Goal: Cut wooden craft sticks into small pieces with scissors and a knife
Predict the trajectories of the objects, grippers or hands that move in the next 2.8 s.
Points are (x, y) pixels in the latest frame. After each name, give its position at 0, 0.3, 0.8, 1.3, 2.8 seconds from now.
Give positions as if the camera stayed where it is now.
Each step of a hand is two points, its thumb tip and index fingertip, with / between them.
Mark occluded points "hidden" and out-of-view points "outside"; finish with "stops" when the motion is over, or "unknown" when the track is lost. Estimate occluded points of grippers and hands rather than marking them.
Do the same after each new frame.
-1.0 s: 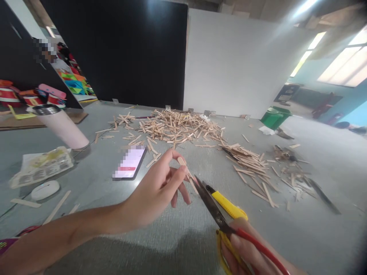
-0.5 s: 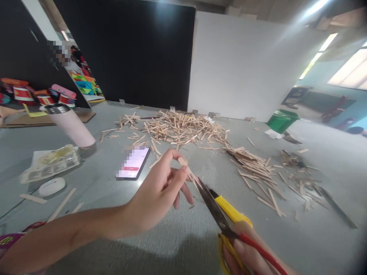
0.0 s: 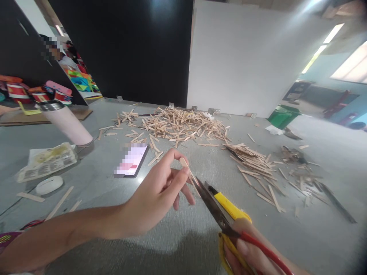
red and yellow handled scissors: (229, 231) (242, 193) (236, 182) (238, 181) (234, 179)
wooden craft stick: (190, 173) (189, 180) (198, 179) (211, 191) (199, 191)
left hand: (193, 165)/(185, 169) (193, 166)/(190, 162) (200, 175)/(199, 180) (192, 207)/(187, 234) (205, 199)/(203, 198)
right hand: (235, 246)/(229, 257) (226, 200)/(247, 213) (238, 188)/(244, 190) (239, 188)/(246, 191) (211, 199)/(206, 196)

